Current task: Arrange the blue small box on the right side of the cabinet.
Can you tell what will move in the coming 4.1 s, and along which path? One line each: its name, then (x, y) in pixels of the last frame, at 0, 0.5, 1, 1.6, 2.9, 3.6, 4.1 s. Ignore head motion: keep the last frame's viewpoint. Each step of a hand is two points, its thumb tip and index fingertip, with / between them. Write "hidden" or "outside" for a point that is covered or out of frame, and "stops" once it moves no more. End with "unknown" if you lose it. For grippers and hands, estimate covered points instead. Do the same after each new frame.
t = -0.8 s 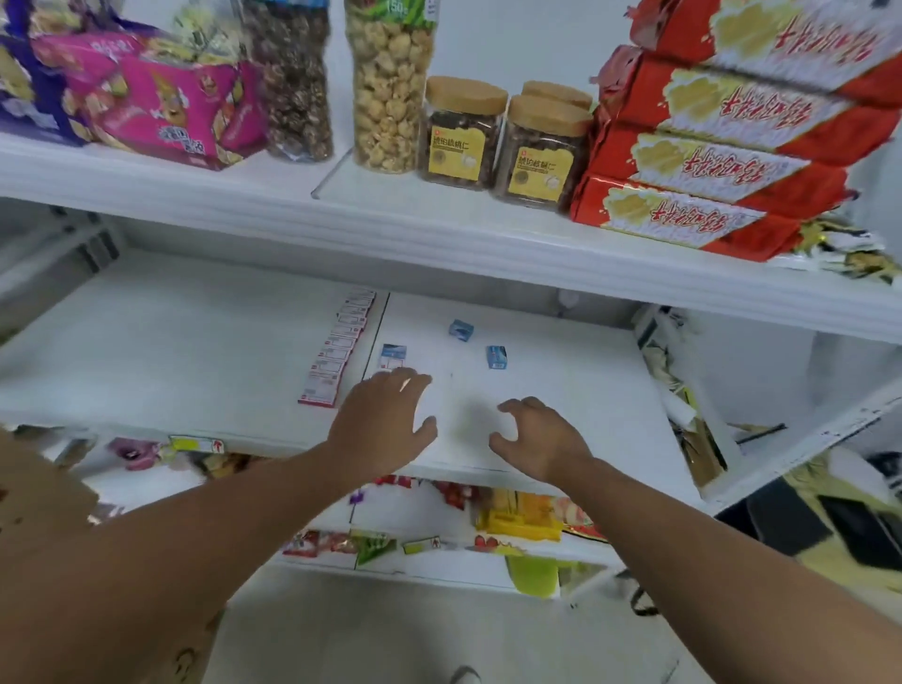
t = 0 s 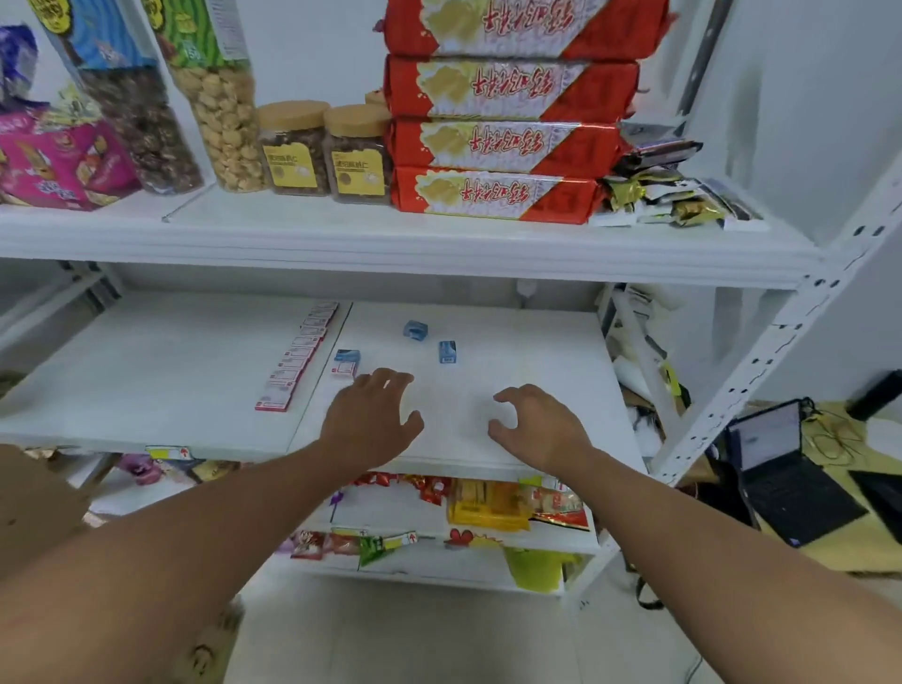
small blue box: (416, 330) (416, 330) (416, 330) (416, 330) (395, 352) (346, 400) (278, 456)
small blue box: (447, 351) (447, 351) (447, 351) (444, 353) (450, 354) (420, 379) (369, 442)
left hand: (420, 410)/(410, 374) (419, 438)/(401, 405) (391, 400)/(382, 371) (391, 393)/(386, 372) (394, 359)/(395, 350) (350, 407)/(351, 382) (281, 471)/(286, 437)
right hand: (489, 419)/(495, 396) (493, 441)/(494, 420) (455, 408)/(463, 392) (430, 360)/(443, 343) (458, 358)/(445, 339) (427, 389)/(410, 364) (373, 453)/(355, 420)

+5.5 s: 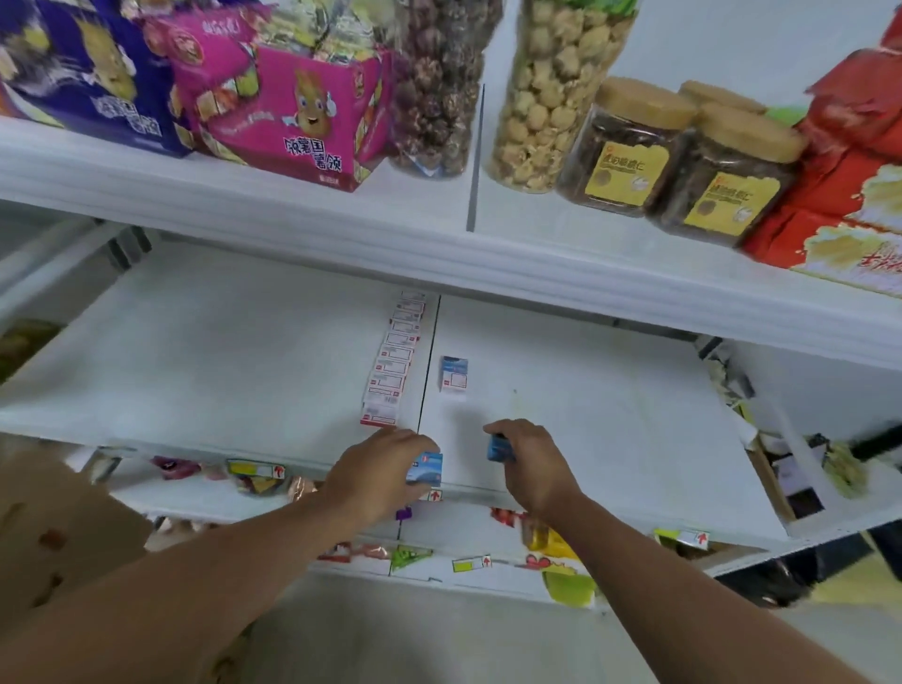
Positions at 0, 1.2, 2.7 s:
small blue box: (426, 468) (452, 438) (449, 402)
small blue box: (499, 448) (453, 401) (449, 386)
left hand: (428, 482)/(437, 445) (452, 447)/(456, 417) (435, 373)/(455, 370)
right hand: (516, 464)/(490, 432) (503, 445)/(492, 434) (466, 380)/(464, 366)

